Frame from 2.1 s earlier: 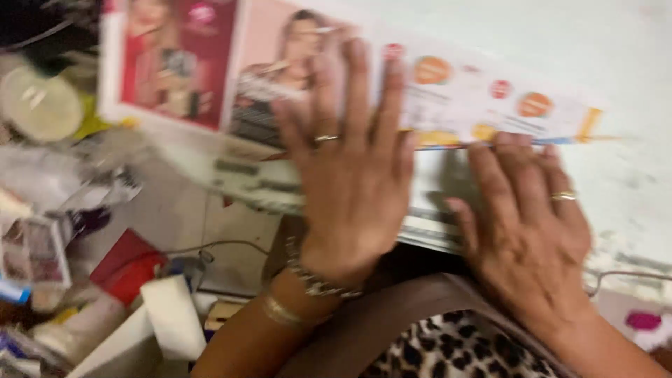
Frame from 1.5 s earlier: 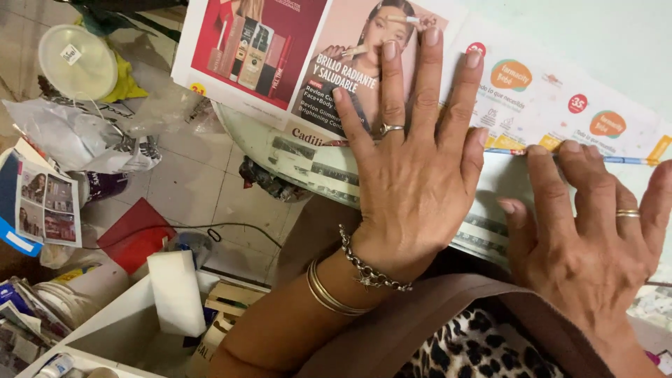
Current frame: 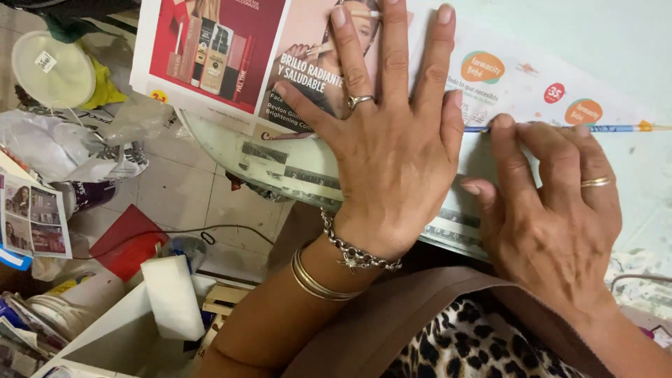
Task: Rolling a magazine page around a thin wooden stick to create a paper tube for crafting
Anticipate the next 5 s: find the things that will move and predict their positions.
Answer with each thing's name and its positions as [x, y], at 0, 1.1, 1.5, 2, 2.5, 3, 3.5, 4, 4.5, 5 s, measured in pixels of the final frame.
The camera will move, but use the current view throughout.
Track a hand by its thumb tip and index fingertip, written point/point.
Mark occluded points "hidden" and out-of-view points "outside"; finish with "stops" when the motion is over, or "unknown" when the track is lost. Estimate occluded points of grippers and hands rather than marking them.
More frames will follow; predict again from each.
magazine page wrapped on a thin stick: [336, 79] [385, 67] [327, 89] [356, 153] hidden hidden hidden hidden hidden hidden
left hand: [460, 89]/[448, 12] [472, 54]/outside [446, 112]/[438, 25] [467, 222]/[471, 229] unknown
right hand: [468, 188]/[502, 117] [478, 150]/[505, 109] [508, 151]/[498, 143] [520, 229]/[516, 216] [629, 349]/[604, 367] [632, 313]/[657, 342] outside outside/[659, 318] outside outside

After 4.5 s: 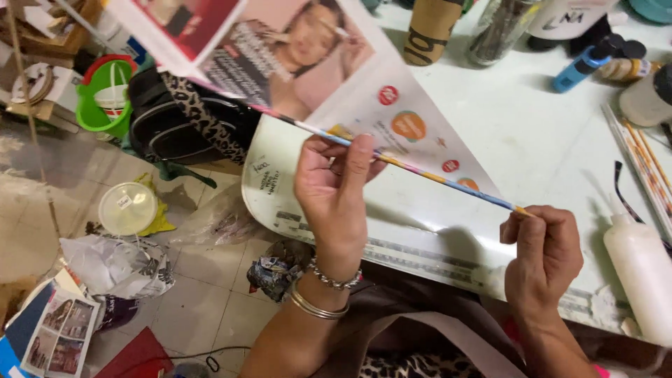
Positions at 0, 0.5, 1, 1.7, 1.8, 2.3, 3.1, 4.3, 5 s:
magazine page wrapped on a thin stick: [299, 73] [307, 83] [322, 86] [330, 98] [330, 101] [334, 110] [370, 117] [374, 130] [383, 132]
left hand: [365, 142]/[351, 138] [375, 145]/[360, 127] [388, 148]/[367, 126] [402, 151]/[385, 134] [406, 152]/[388, 138] [411, 156]/[395, 138] [406, 162]/[399, 155] [411, 173]/[406, 165] [377, 164]/[350, 145]
right hand: [537, 216]/[524, 217] [556, 219]/[545, 219] [562, 210]/[547, 241] [564, 204]/[560, 211] [570, 206]/[562, 212] [558, 207]/[599, 192] [574, 188]/[563, 194] [566, 187]/[556, 199] [558, 197]/[555, 217]

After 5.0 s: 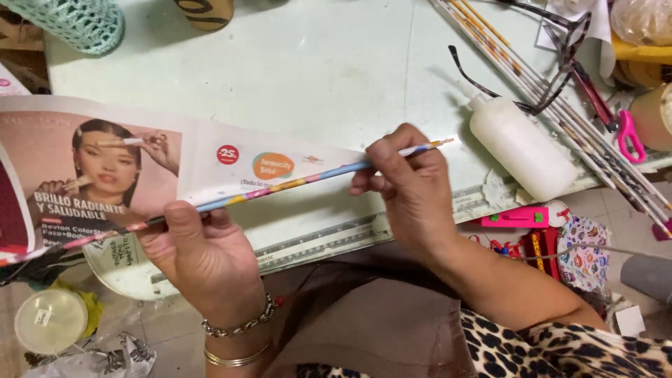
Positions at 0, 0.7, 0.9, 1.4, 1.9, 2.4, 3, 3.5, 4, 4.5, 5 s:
magazine page wrapped on a thin stick: [142, 178] [90, 186] [106, 180] [145, 156] [110, 166] [124, 163] [150, 156] [157, 159] [142, 159] [164, 161] [120, 169]
left hand: [179, 206]/[144, 195] [160, 204]/[135, 194] [174, 204]/[147, 194] [169, 209]/[184, 197] [148, 199]/[156, 205] [157, 192]/[150, 175] [173, 203]/[180, 191] [177, 195]/[181, 197] [163, 192]/[174, 195] [194, 196]/[192, 191] [163, 197]/[160, 187]
right hand: [380, 145]/[390, 163] [448, 132]/[446, 135] [454, 125]/[453, 140] [442, 115]/[454, 155] [445, 153]/[445, 152] [466, 152]/[457, 155] [428, 170]/[442, 182] [427, 172]/[433, 200] [446, 176]/[447, 173] [433, 161]/[442, 189] [433, 162]/[427, 183]

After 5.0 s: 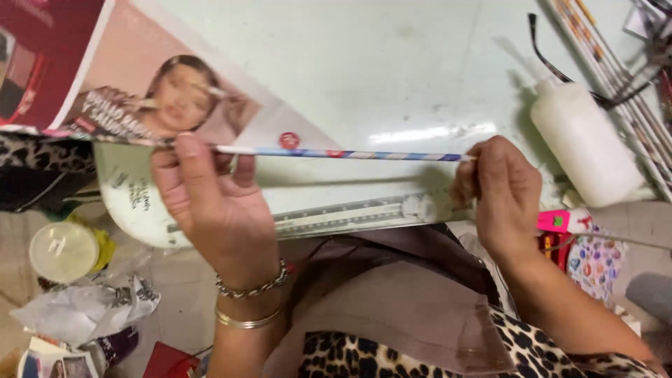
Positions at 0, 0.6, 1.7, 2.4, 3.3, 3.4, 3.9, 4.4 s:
magazine page wrapped on a thin stick: [147, 105] [152, 102] [186, 104] [201, 106] [191, 103] [173, 105] [147, 122] [141, 118]
left hand: [191, 144]/[188, 133] [189, 146]/[178, 142] [219, 148]/[224, 143] [199, 152]/[223, 155] [215, 151]/[223, 154] [210, 149]/[217, 154] [184, 156]/[188, 151] [231, 159]/[213, 139]
right hand: [488, 146]/[474, 168] [514, 168]/[498, 168] [524, 133]/[516, 132] [532, 132]/[521, 135] [508, 127]/[517, 153] [510, 128]/[505, 150] [528, 136]/[520, 133] [532, 126]/[522, 137]

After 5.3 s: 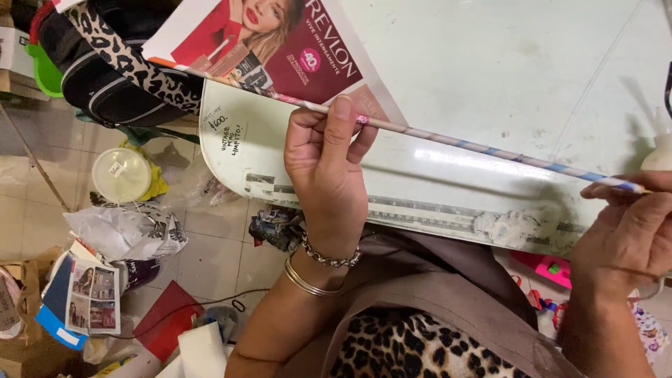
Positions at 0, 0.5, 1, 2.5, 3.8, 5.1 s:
magazine page wrapped on a thin stick: [299, 68] [308, 67] [317, 71] [295, 82] [313, 90] [312, 87]
left hand: [340, 109]/[340, 116] [349, 112]/[349, 115] [361, 114]/[358, 123] [346, 141]/[328, 115] [356, 122]/[355, 135] [352, 116]/[355, 130]
right hand: [667, 200]/[642, 181] [650, 178]/[636, 188] [640, 200]/[636, 210] outside [658, 189]/[651, 202] unknown

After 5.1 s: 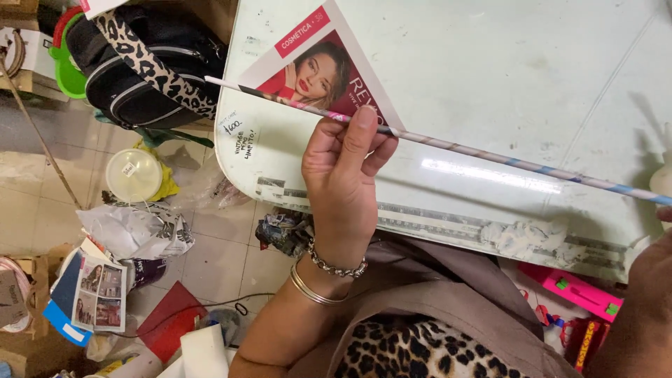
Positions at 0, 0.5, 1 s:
magazine page wrapped on a thin stick: [326, 89] [334, 92] [343, 81]
left hand: [363, 118]/[365, 131] [373, 121]/[378, 129] [353, 119]/[373, 112]

